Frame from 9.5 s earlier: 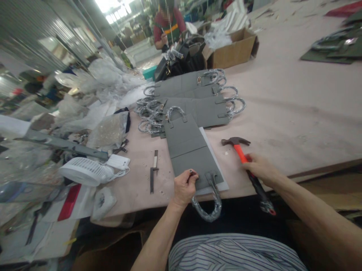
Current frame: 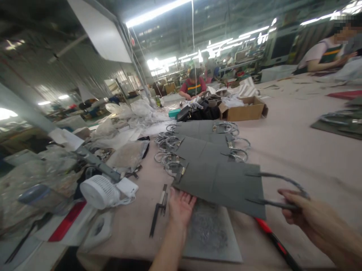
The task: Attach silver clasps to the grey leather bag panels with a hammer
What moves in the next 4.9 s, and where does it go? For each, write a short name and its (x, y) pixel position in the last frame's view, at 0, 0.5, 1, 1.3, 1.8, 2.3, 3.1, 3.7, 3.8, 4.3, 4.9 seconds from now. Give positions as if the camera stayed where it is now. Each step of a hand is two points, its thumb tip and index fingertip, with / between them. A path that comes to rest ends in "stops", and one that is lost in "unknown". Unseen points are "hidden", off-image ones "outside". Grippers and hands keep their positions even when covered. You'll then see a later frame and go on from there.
grey leather bag panel with handles and clasp: (218, 184) (241, 247) (234, 207) (203, 187) (202, 193) stops
flat dark two-prong punch: (154, 221) (154, 221) (154, 221) (154, 221) (154, 221) (154, 221) (157, 211) (149, 207) (151, 204) (150, 207) (149, 212)
large steel clasp punch: (163, 199) (163, 199) (163, 199) (163, 199) (163, 199) (163, 199) (163, 199) (163, 199) (163, 199) (162, 193) (159, 216)
left hand: (175, 188)/(183, 188) (175, 196)/(176, 200) outside (214, 265)/(214, 261) outside outside (165, 222)/(164, 218) (150, 213)/(149, 214) (149, 208)/(148, 207) (163, 204)/(162, 202) (168, 220)/(167, 215)

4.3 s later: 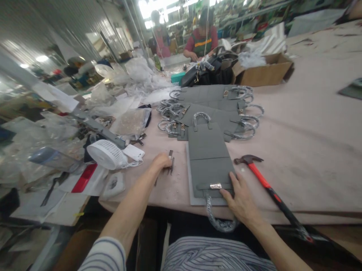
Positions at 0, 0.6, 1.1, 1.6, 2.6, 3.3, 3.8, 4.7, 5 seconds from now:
large steel clasp punch: (170, 157) (170, 174) (184, 186) (184, 190) (184, 191) (181, 188) (180, 187) stops
left hand: (170, 166)/(169, 165) (179, 178)/(177, 174) (192, 189)/(192, 185) (192, 190)/(193, 188) (192, 191)/(193, 188) (190, 190)/(190, 187) (190, 190)/(190, 186) stops
right hand: (223, 187)/(230, 173) (222, 188)/(229, 174) (212, 189)/(209, 177) (212, 188)/(210, 177) (212, 188)/(209, 177) (213, 188)/(210, 178) (210, 185)/(203, 182) (201, 182)/(205, 182) (200, 182)/(205, 182)

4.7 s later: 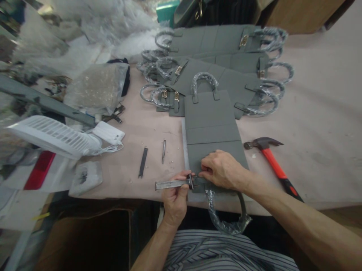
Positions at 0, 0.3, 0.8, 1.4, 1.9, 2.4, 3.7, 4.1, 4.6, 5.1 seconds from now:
large steel clasp punch: (173, 184) (173, 184) (173, 184) (174, 186) (174, 185) (177, 186) (187, 182) (190, 182) (189, 178) (185, 167)
left hand: (186, 184)/(186, 181) (185, 184)/(184, 180) (185, 185)/(186, 181) (187, 186)/(188, 182) (188, 186)/(187, 181) (190, 186)/(190, 182) (197, 184)/(200, 182) (200, 184)/(203, 183) (200, 184)/(202, 182) (195, 176)/(198, 175)
right hand: (201, 173)/(206, 172) (201, 173)/(206, 172) (200, 171)/(207, 170) (200, 173)/(204, 170) (200, 173)/(207, 172) (200, 169)/(208, 171) (306, 201)/(301, 195) (300, 198)/(302, 190) (291, 198)/(287, 188) (222, 214)/(219, 212)

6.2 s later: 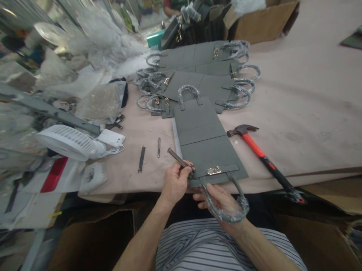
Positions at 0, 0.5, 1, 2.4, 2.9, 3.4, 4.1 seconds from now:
grey leather bag panel with handles and clasp: (204, 139) (204, 139) (204, 139) (203, 129) stops
large steel clasp punch: (179, 159) (177, 157) (178, 159) (178, 147) (185, 155) (185, 159) (193, 158)
left hand: (189, 167)/(191, 166) (188, 164)/(190, 164) (188, 167)/(191, 166) (188, 158)/(191, 155) (190, 160)/(193, 159) (191, 163)/(194, 161) (194, 164)/(198, 161)
right hand: (204, 184)/(199, 185) (197, 179)/(193, 190) (197, 183)/(195, 192) (194, 171)/(195, 179) (204, 178)/(197, 179) unknown

